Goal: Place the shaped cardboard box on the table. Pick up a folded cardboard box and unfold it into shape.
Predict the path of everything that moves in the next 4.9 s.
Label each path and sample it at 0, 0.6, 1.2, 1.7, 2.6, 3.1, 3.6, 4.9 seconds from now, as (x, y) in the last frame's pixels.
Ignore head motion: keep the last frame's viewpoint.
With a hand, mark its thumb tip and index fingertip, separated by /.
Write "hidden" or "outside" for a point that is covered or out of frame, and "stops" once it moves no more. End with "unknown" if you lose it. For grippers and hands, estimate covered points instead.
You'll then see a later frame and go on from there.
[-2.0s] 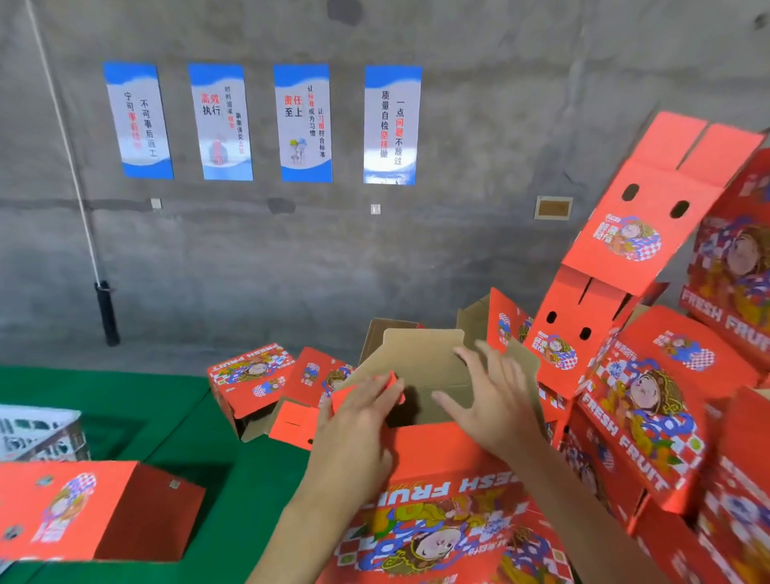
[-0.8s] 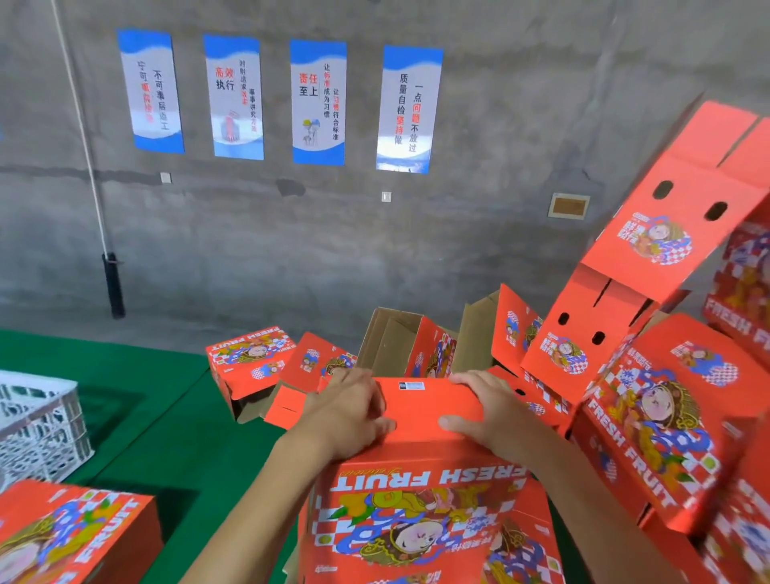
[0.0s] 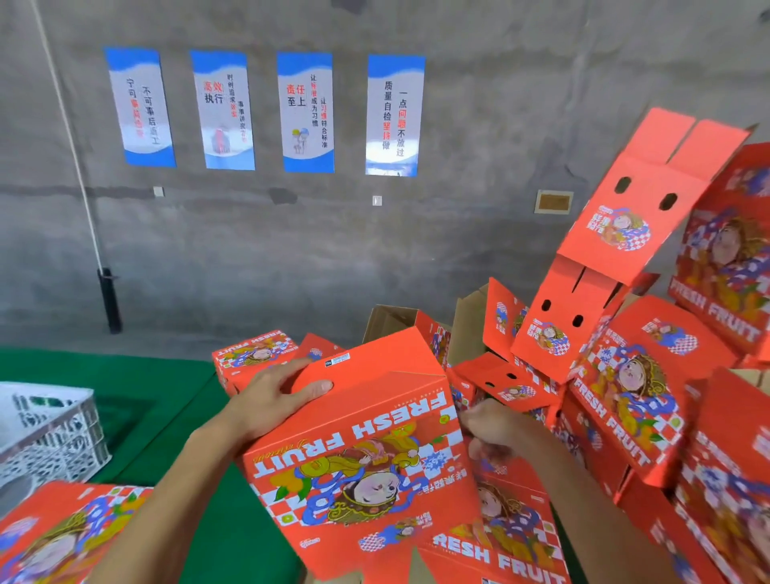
red fruit cardboard box: (361, 458) (346, 466) (325, 300) (308, 293) (344, 339) stops
red fruit cardboard box: hidden hidden hidden hidden (444, 503) (444, 503) (444, 528) (447, 472)
left hand: (330, 383)/(328, 366) (293, 400)/(296, 377) (304, 308)/(298, 287) (271, 289)/(294, 295) (351, 396)/(353, 384) outside/(400, 509) (395, 580)/(399, 551) (384, 408)/(347, 378)
right hand: (454, 411)/(466, 443) (433, 383)/(432, 411) (320, 371)/(329, 352) (285, 357)/(294, 335) (355, 415)/(357, 400) (428, 559)/(438, 524) outside/(455, 579) (588, 387)/(566, 415)

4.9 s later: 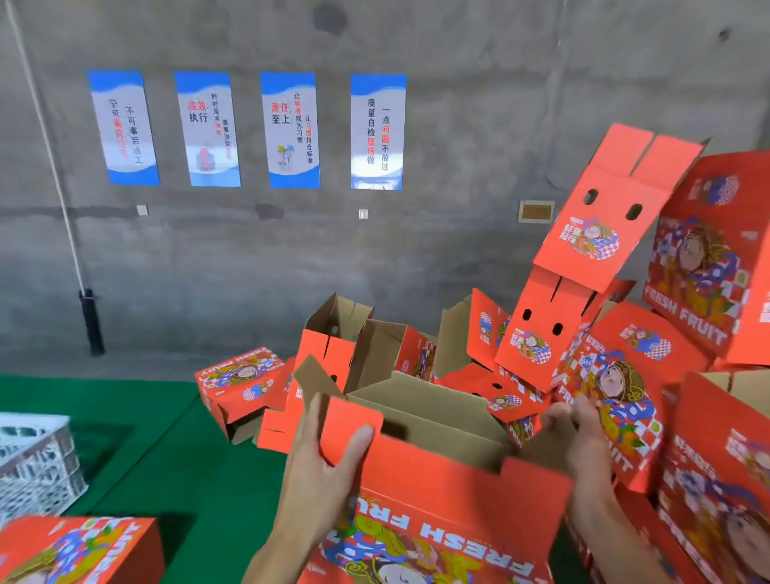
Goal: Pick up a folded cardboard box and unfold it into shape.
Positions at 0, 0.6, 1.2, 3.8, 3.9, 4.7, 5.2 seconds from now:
red fruit cardboard box: (433, 488) (432, 510) (426, 554) (429, 530) (429, 514) (422, 533) (418, 537)
left hand: (361, 426)/(326, 396) (390, 456)/(395, 409) (360, 469)/(374, 480) (369, 424)/(395, 442) (371, 412)/(393, 425) (424, 530)/(409, 458) (415, 509)/(408, 445)
right hand: (565, 396)/(545, 426) (492, 491)/(503, 425) (448, 535)/(453, 469) (448, 429)/(434, 442) (451, 414)/(435, 424) (460, 445)/(455, 426) (462, 446)/(472, 431)

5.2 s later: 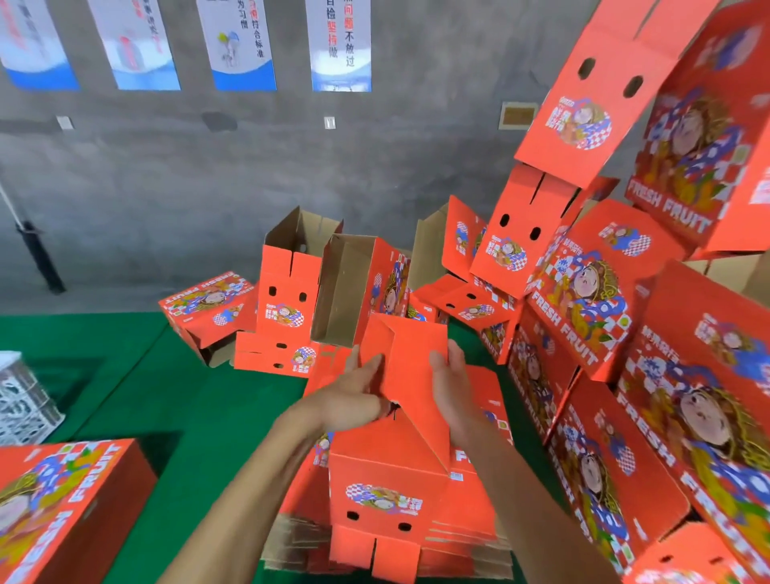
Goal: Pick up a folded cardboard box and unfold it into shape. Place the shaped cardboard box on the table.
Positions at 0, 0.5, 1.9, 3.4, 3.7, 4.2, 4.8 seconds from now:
red fruit cardboard box: (395, 434) (395, 436) (301, 310) (390, 170) (405, 184) (418, 200) (424, 205)
left hand: (388, 410)/(380, 352) (378, 379)/(361, 347) (244, 328)/(278, 327) (362, 184)/(368, 185) (381, 177)/(391, 177) (404, 207)/(411, 205) (386, 438)/(383, 388)
right hand: (434, 350)/(444, 335) (408, 379)/(442, 343) (379, 324)/(378, 314) (378, 242)/(378, 223) (389, 229)/(391, 210) (418, 245)/(422, 231) (425, 402)/(425, 386)

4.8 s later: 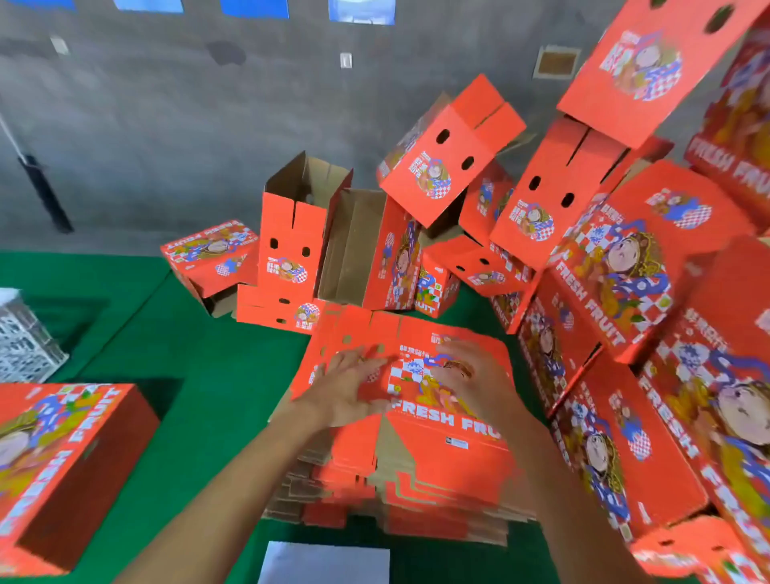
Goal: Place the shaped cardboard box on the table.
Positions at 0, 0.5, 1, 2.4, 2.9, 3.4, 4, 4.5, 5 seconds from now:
red fruit cardboard box: (409, 397) (409, 397) (425, 357) (381, 377) (415, 338) (397, 341) (409, 359) (403, 366) (384, 354)
left hand: (390, 405)/(389, 353) (373, 470)/(355, 413) (351, 371)/(340, 403) (246, 382)/(242, 326) (311, 302)/(324, 281) (313, 264)/(304, 259) (352, 285)/(375, 230) (336, 279)/(354, 264) (320, 282)/(338, 275)
right hand: (433, 372)/(434, 354) (412, 506)/(423, 440) (509, 397)/(530, 356) (549, 317)/(565, 303) (541, 273)/(532, 269) (554, 245)/(500, 254) (458, 293)/(465, 243) (433, 305)/(429, 290) (516, 276)/(497, 296)

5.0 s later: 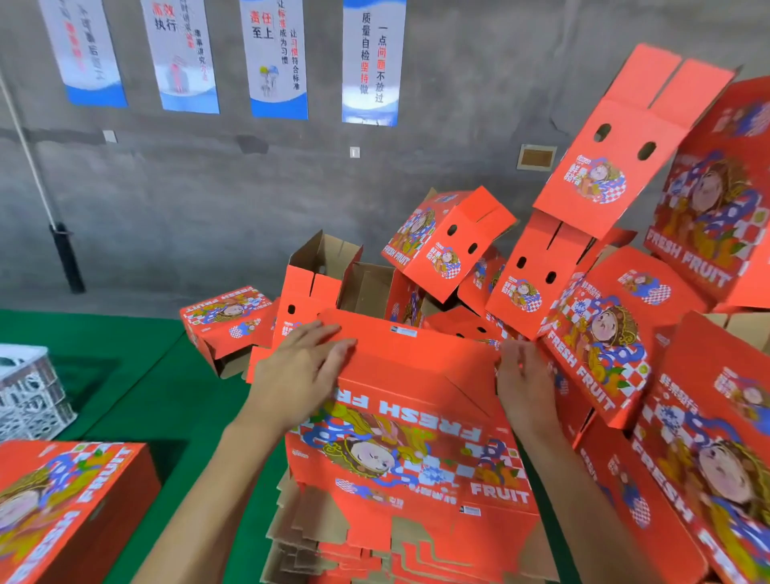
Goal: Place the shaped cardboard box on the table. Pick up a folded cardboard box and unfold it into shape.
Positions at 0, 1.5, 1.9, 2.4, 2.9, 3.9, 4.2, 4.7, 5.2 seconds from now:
red fruit cardboard box: (391, 415) (173, 402) (160, 412) (190, 360) (204, 375) stops
red fruit cardboard box: (469, 512) (469, 512) (469, 512) (469, 512) (469, 512) (432, 494) (437, 457) (415, 420) (411, 420)
left hand: (343, 345)/(357, 339) (132, 433)/(195, 440) (200, 470)/(171, 462) (193, 415)/(187, 415) (292, 415)/(295, 401) (364, 535)/(357, 522) (331, 459)/(309, 497) (249, 370)/(242, 364) (338, 335)/(309, 313)
right hand: (509, 342)/(494, 360) (195, 509)/(178, 467) (197, 520)/(191, 466) (208, 443)/(208, 420) (312, 430)/(317, 400) (445, 547)/(457, 523) (516, 485)/(550, 462) (564, 379)/(557, 372) (523, 334)/(511, 346)

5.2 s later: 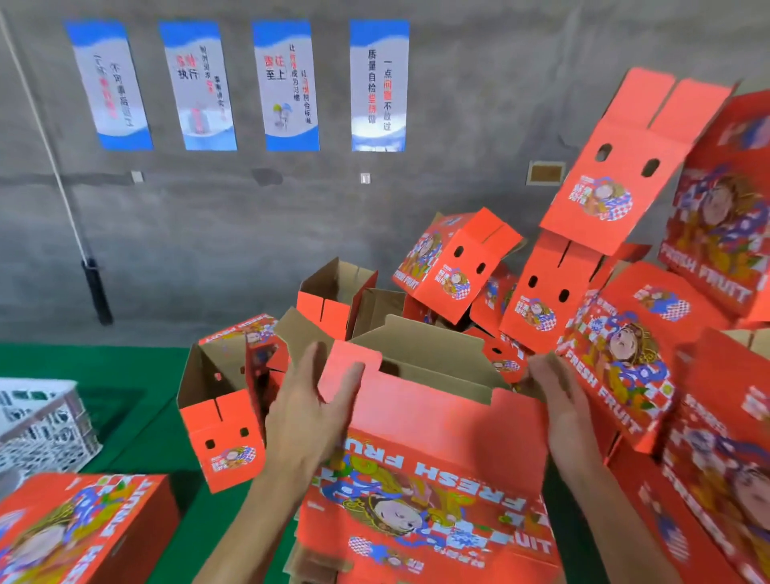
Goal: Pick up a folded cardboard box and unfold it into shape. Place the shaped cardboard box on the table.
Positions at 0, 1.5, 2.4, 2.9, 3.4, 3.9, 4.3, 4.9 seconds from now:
red fruit cardboard box: (421, 452) (416, 466) (306, 430) (220, 429) (205, 501) (172, 476) (174, 488) (174, 488)
left hand: (348, 365)/(320, 343) (355, 379)/(368, 374) (184, 431)/(200, 414) (87, 491)/(124, 481) (118, 533)/(143, 516) (147, 483)/(118, 462) (380, 538)/(362, 461) (374, 555)/(377, 535)
right hand: (534, 358)/(523, 371) (481, 359)/(472, 372) unknown

